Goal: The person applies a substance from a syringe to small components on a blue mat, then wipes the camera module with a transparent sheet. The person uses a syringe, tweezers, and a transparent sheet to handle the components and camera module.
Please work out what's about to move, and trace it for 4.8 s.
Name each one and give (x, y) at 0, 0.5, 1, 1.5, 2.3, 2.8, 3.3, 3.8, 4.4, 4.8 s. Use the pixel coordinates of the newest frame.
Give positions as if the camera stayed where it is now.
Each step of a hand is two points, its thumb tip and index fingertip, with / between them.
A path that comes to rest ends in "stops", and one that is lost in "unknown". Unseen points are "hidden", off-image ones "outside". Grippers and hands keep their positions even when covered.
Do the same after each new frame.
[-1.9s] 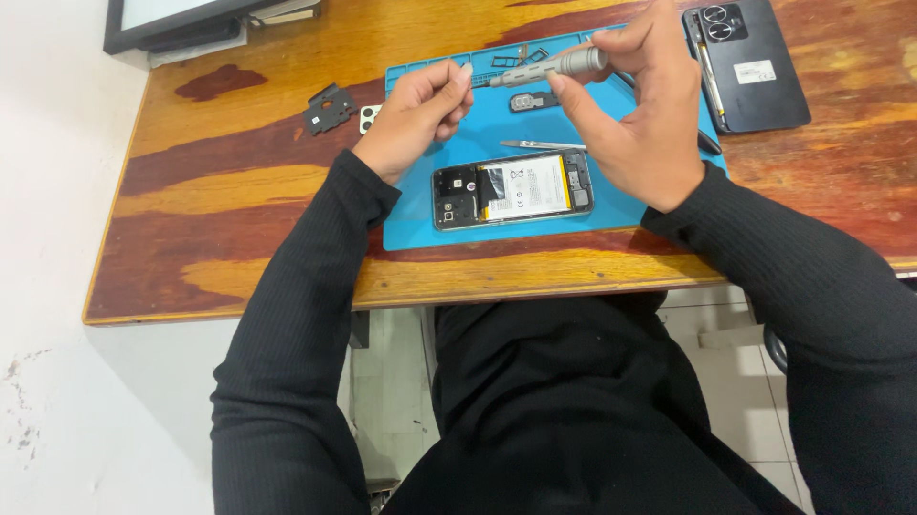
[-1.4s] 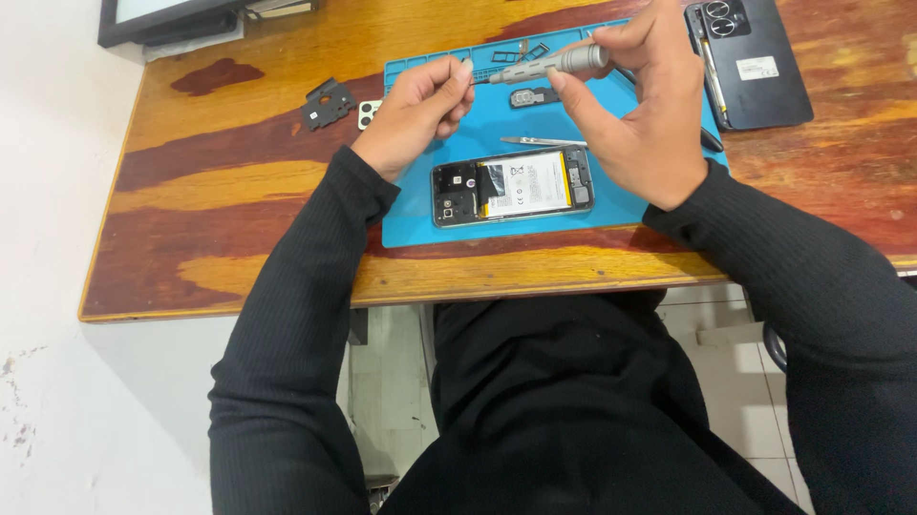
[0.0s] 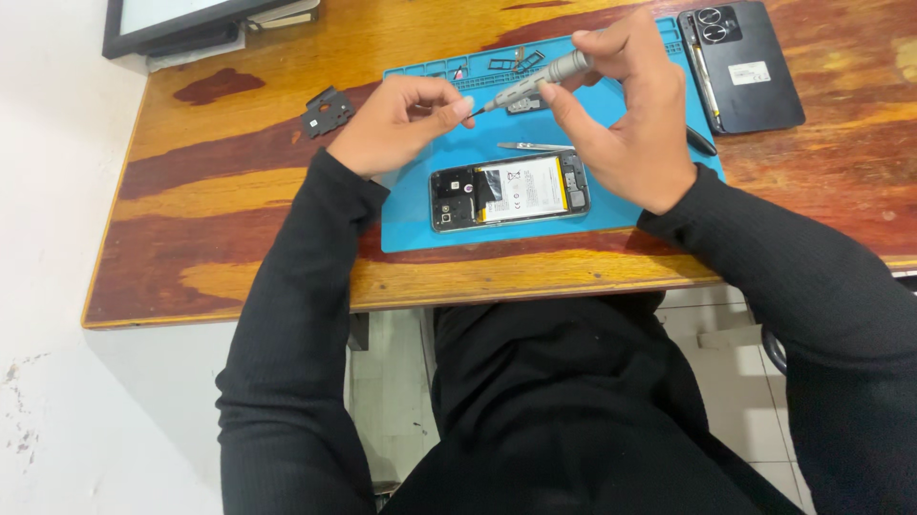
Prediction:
grey precision screwdriver: (537, 82) (515, 114) (507, 124) (502, 127) (477, 135) (470, 140) (472, 144) stops
left hand: (465, 105)/(467, 127) (451, 99)/(465, 153) (461, 111)/(469, 161) (458, 109)/(413, 169) (455, 114)/(459, 100) (459, 125)/(455, 112) (461, 102)/(445, 106) (460, 104)/(449, 106) (464, 97)/(452, 107) (467, 102)/(455, 112)
right hand: (551, 88)/(587, 58) (526, 121)/(537, 79) (520, 129)/(527, 92) (517, 134)/(522, 99) (504, 159)/(470, 111) (498, 180)/(458, 118) (503, 172)/(464, 121) (500, 172)/(466, 122) (498, 181)/(471, 130) (493, 181)/(472, 131)

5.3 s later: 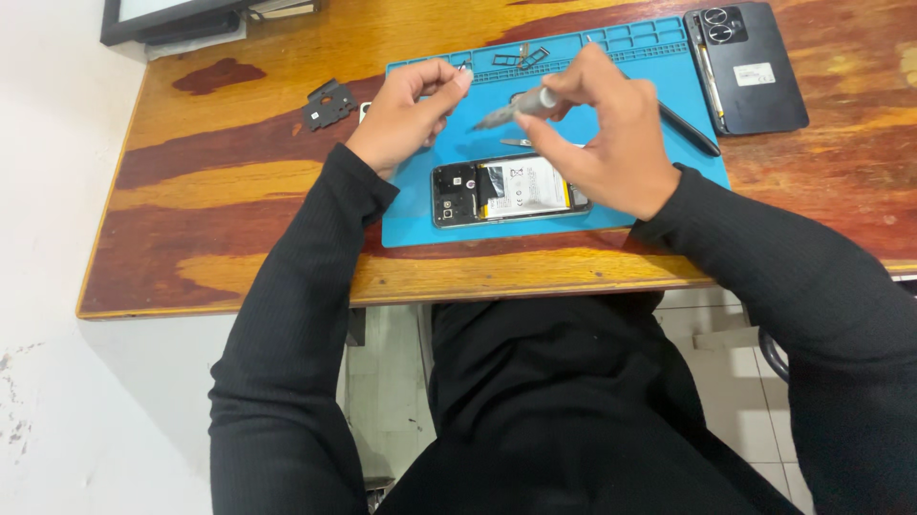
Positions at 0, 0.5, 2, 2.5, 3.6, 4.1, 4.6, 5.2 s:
grey precision screwdriver: (521, 107) (527, 86) (528, 88) (529, 88) (503, 137) (493, 148) (477, 152) (436, 159)
left hand: (466, 80)/(459, 103) (458, 70)/(452, 96) (456, 68)/(452, 96) (453, 67)/(454, 95) (453, 166)/(459, 189) (450, 170)/(450, 194) (447, 155)/(444, 191) outside/(349, 30)
right hand: (527, 119)/(554, 92) (540, 97)/(585, 96) (540, 100)/(588, 101) (540, 100)/(591, 101) (516, 145)/(536, 111) (504, 159)/(522, 119) (489, 162)/(495, 115) (443, 153)/(448, 143)

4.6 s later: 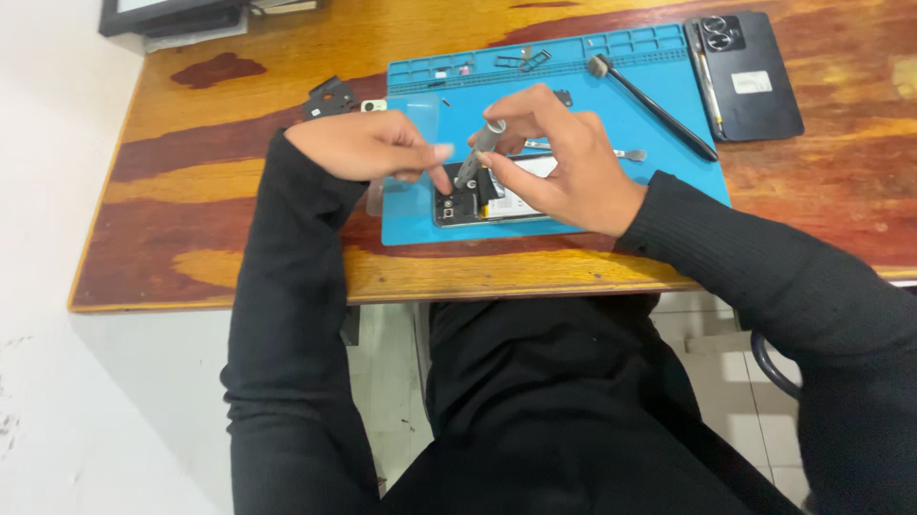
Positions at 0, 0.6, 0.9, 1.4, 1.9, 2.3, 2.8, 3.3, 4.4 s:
grey precision screwdriver: (479, 152) (438, 158) (442, 157) (446, 150) (436, 154) (442, 147) (459, 117) outside (533, 78)
transparent phone back cover: (407, 129) (407, 129) (407, 129) (407, 129) (407, 129) (407, 129) (405, 162) (384, 35) outside
left hand: (449, 155)/(444, 191) outside/(351, 28) outside/(314, 21) outside/(296, 12) (300, 20)/(312, 43) (371, 92)/(352, 64) (396, 115)/(378, 100) outside/(315, 11) (368, 108)/(359, 90)
right hand: (490, 162)/(497, 115) (445, 152)/(450, 142) (445, 151)/(459, 141) (439, 168)/(445, 134) (444, 181)/(427, 132) (443, 179)/(438, 126) (457, 145)/(457, 86) (553, 11)/outside (504, 82)/(518, 71)

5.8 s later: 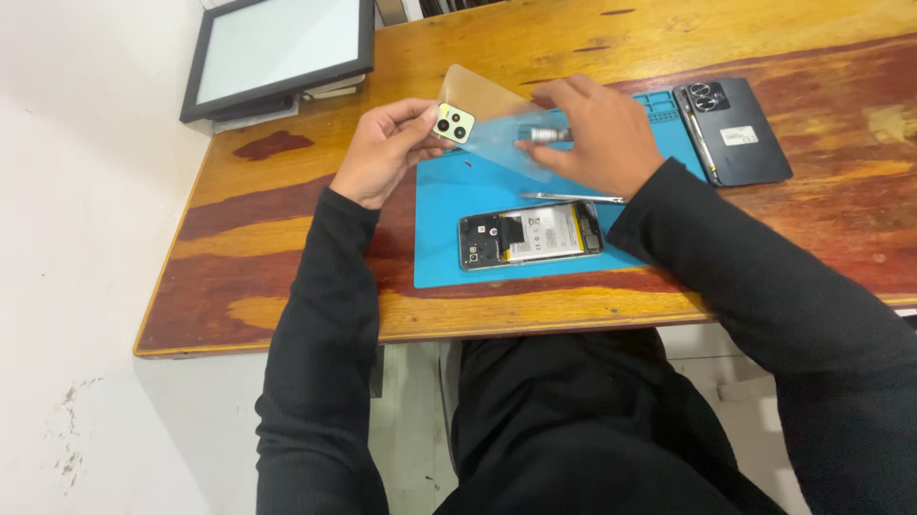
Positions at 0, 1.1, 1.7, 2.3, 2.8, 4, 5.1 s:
grey precision screwdriver: (552, 136) (526, 175) (526, 173) (534, 169) (532, 175) (516, 253) (517, 244)
transparent phone back cover: (502, 122) (536, 120) (545, 114) (554, 130) (553, 134) (508, 243) (511, 240)
pale square camera lens cover: (454, 123) (489, 148) (507, 156) (505, 156) (501, 161) (472, 259) (474, 255)
left hand: (430, 114)/(448, 109) (470, 153)/(468, 147) (483, 170)/(473, 160) (481, 159)/(479, 155) (467, 133)/(495, 151) (457, 137)/(457, 148) (469, 160)/(463, 157)
right hand: (522, 147)/(536, 100) (522, 175)/(500, 131) (529, 177)/(508, 137) (524, 185)/(514, 135) (520, 189)/(512, 137) (500, 284)/(494, 237) (503, 276)/(491, 238)

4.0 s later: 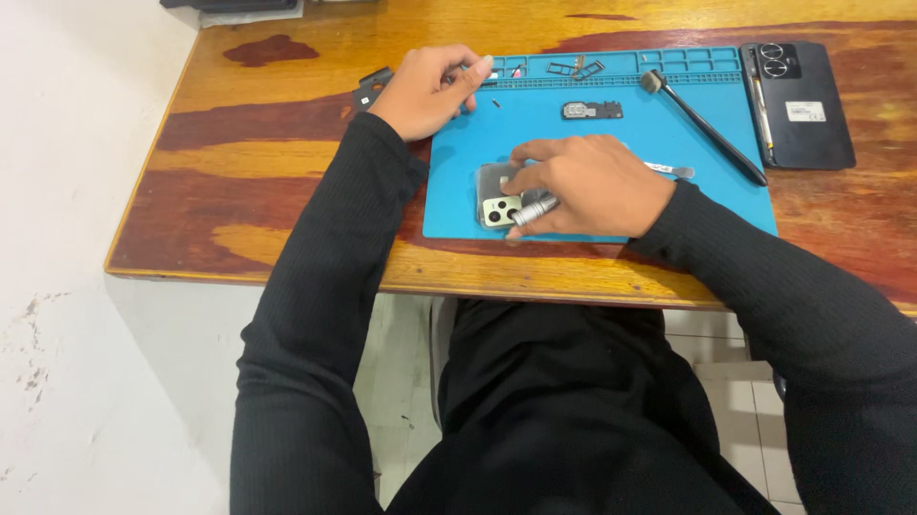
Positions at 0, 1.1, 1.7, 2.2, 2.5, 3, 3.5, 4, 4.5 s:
grey precision screwdriver: (537, 210) (540, 200) (709, 90) (735, 101) (735, 100) (747, 94) (748, 93) (730, 101) (720, 106)
opened phone with exposed battery: (545, 200) (545, 200) (561, 195) (549, 197) (491, 197) (383, 199) (393, 148) (401, 121) (420, 130)
transparent phone back cover: (545, 199) (549, 196) (600, 185) (587, 190) (515, 192) (391, 198) (400, 147) (406, 120) (422, 128)
pale square camera lens cover: (502, 212) (501, 209) (521, 202) (506, 211) (448, 218) (422, 204) (400, 193) (400, 157) (417, 141)
black cleaning brush: (705, 127) (705, 127) (705, 127) (705, 127) (705, 127) (705, 127) (705, 127) (705, 127) (688, 101)
left hand: (490, 67)/(484, 82) (498, 97)/(490, 94) (550, 244)/(575, 191) (533, 236)/(570, 195) (481, 234)/(504, 191) (392, 222)/(383, 185) (410, 157)/(386, 131) (416, 129)/(393, 102) (465, 62)/(467, 53)
right hand: (516, 242)/(515, 190) (520, 234)/(512, 190) (673, 120)/(696, 84) (701, 126)/(715, 80) (701, 124)/(714, 82) (698, 122)/(720, 90) (699, 117)/(722, 89) (692, 129)/(714, 96) (705, 121)/(720, 93)

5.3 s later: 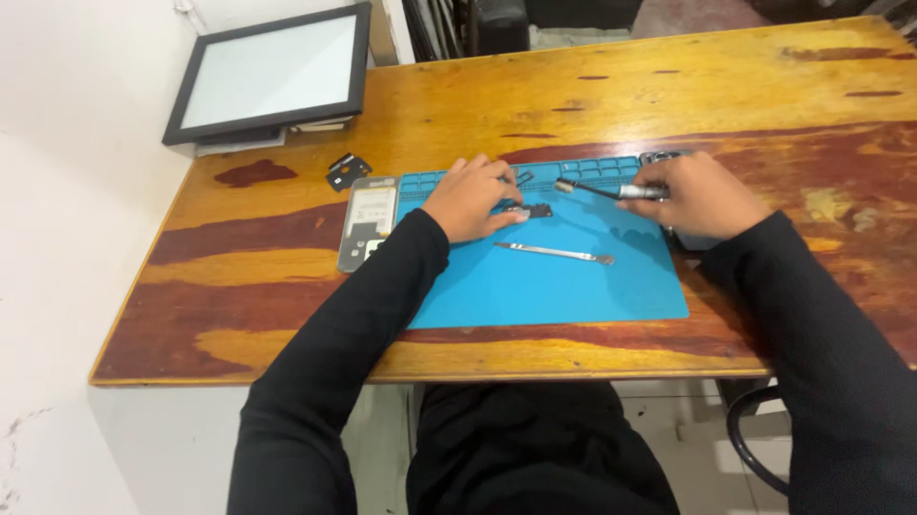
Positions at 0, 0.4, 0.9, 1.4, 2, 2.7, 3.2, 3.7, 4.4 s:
grey precision screwdriver: (645, 192) (643, 193) (635, 203) (630, 206) (622, 206) (667, 158) (726, 142) (744, 172) (758, 161)
small black speaker module: (527, 212) (424, 191) (376, 214) (379, 217) (379, 217) hidden hidden hidden hidden
metal pry tool: (555, 252) (555, 252) (555, 252) (559, 253) (444, 143) (442, 132) (476, 182) stops
black cleaning brush: (613, 196) (611, 200) (604, 211) (604, 212) (596, 210) (644, 157) (710, 149) (728, 184) (733, 181)
left hand: (521, 220)/(518, 201) (411, 185)/(407, 179) (367, 202)/(366, 193) (519, 261)/(519, 246) (407, 151)/(415, 146) (438, 173)/(416, 165) (453, 208)/(430, 193) (450, 205)/(431, 194) (451, 204)/(439, 189)
right hand: (626, 205)/(636, 193) (622, 210)/(633, 193) (615, 223)/(624, 202) (615, 224)/(620, 207) (608, 224)/(608, 204) (652, 172)/(659, 154) (710, 153)/(726, 141) (726, 173)/(740, 179) (745, 168)/(765, 157)

